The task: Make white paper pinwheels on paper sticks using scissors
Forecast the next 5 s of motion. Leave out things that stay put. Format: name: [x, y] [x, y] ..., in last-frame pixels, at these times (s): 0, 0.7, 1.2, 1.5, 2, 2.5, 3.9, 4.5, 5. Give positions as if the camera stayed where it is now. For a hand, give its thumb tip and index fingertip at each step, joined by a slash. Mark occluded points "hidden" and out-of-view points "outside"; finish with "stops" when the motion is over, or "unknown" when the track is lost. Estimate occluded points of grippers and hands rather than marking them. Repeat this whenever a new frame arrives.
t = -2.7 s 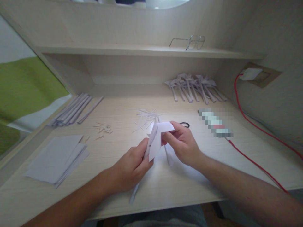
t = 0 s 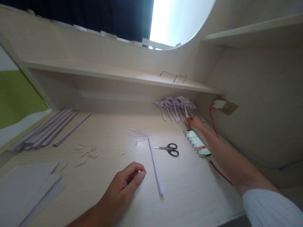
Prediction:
rolled white paper stick: [155, 164] [155, 164] [155, 164] [155, 164] [155, 164] [155, 164] [148, 162] [159, 143] [158, 143]
square white paper sheet: [24, 192] [24, 192] [24, 192] [24, 192] [24, 192] [27, 203] [101, 159] [123, 171] [144, 195]
left hand: [145, 171]/[146, 178] [142, 166]/[141, 167] [126, 104]/[127, 103] [80, 128]/[76, 127] [55, 172]/[36, 181] [58, 169]/[41, 177] [79, 175]/[80, 174] [107, 185]/[106, 182] [127, 212]/[132, 214]
right hand: [185, 120]/[186, 118] [176, 121]/[177, 123] [148, 163]/[154, 166] [153, 166]/[156, 167] [149, 165]/[154, 166] [147, 166]/[150, 165] [149, 164]/[146, 161] [159, 145]/[157, 144] [158, 143]/[158, 142]

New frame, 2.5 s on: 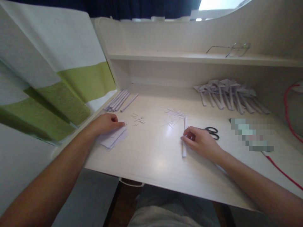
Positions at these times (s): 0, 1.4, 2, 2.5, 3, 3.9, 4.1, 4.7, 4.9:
rolled white paper stick: [184, 136] [183, 136] [195, 123] [194, 123] [196, 120] stops
square white paper sheet: [113, 136] [155, 115] [168, 130] [182, 153] [188, 164] [181, 161] [181, 157] [188, 164] [191, 167]
left hand: [124, 123]/[116, 126] [142, 120]/[141, 122] [155, 136]/[154, 134] [167, 158]/[170, 161] [181, 174]/[184, 174] [176, 169]/[174, 171] [173, 166]/[175, 168] [175, 166]/[177, 164] [178, 172]/[183, 172]
right hand: [183, 137]/[185, 138] [185, 136]/[182, 134] [196, 123]/[193, 122] [196, 121]/[195, 121] [193, 169]/[191, 172] [185, 155]/[185, 157] [188, 160]/[186, 158] [196, 179]/[199, 184] [197, 173]/[197, 177]

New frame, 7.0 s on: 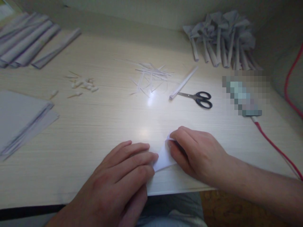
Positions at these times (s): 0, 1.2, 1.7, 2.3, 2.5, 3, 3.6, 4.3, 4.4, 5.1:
square white paper sheet: [165, 157] [166, 155] [166, 154] [167, 154] [167, 154] [168, 154] [168, 153] [174, 149] [173, 150] [174, 152]
left hand: [145, 177]/[159, 176] [149, 180]/[164, 172] [148, 179]/[162, 172] [148, 180]/[163, 173] [148, 180]/[161, 173] [149, 181]/[162, 173] [153, 180]/[167, 173] [147, 187]/[164, 175] [146, 185]/[163, 174] [140, 188]/[158, 179]
right hand: [171, 145]/[174, 148] [171, 146]/[175, 150] [172, 143]/[175, 146] [173, 140]/[173, 135] [175, 141]/[172, 135] [176, 140]/[170, 135] [175, 142]/[174, 139] [166, 204]/[168, 162] [169, 203]/[174, 162] [168, 197]/[170, 162]

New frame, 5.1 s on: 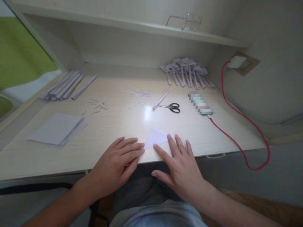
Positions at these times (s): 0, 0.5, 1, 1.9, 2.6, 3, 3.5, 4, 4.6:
square white paper sheet: [156, 138] [153, 139] [157, 139] [151, 107] [146, 118] [148, 112] [145, 117] [139, 111] [133, 101]
left hand: [136, 158]/[147, 153] [135, 157]/[142, 154] [144, 92]/[145, 89] [150, 105]/[151, 111] [144, 112]/[142, 121] [140, 108]/[138, 111] [148, 115]/[149, 120] [143, 112]/[139, 120] [138, 107]/[137, 112]
right hand: [156, 170]/[155, 145] [152, 169]/[149, 146] [155, 166]/[148, 148] [159, 114]/[152, 111] [148, 112]/[149, 118] [154, 106]/[155, 111] [149, 110]/[151, 117] [177, 109]/[175, 109] [166, 122]/[170, 115]

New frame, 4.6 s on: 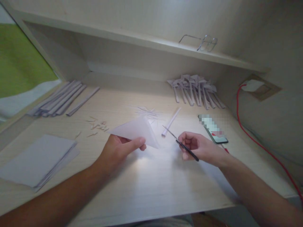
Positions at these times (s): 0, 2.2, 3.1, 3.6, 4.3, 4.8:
square white paper sheet: [139, 131] [123, 127] [123, 128] [123, 128] [130, 132] [131, 129]
black-handled scissors: [181, 144] [161, 157] [161, 157] stops
left hand: [146, 139]/[143, 144] [147, 139]/[143, 142] [141, 134]/[143, 147] [142, 132]/[142, 147] [146, 139]/[145, 153] [144, 136]/[141, 149]
right hand: [179, 160]/[182, 147] [154, 176]/[164, 165] [153, 172]/[162, 164] stops

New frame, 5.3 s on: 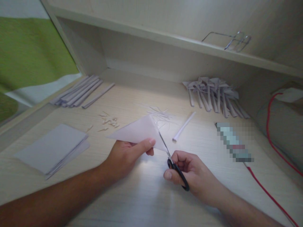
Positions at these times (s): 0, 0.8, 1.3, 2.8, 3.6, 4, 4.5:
square white paper sheet: [141, 132] [146, 138] [149, 142] [153, 143] [165, 171] [163, 174] [165, 166]
black-handled scissors: [172, 162] [173, 163] [174, 163] [175, 162] [190, 152] [184, 154] [187, 151]
left hand: [154, 139]/[150, 154] [158, 147]/[153, 159] [160, 152]/[154, 165] [160, 150]/[154, 166] [171, 178]/[164, 182] [162, 152]/[157, 168] [165, 151]/[161, 161]
right hand: [162, 179]/[175, 173] [162, 180]/[173, 172] [163, 181]/[173, 171] [164, 176]/[174, 169] [172, 169]/[178, 160] [167, 171]/[174, 167] [170, 162]/[176, 163]

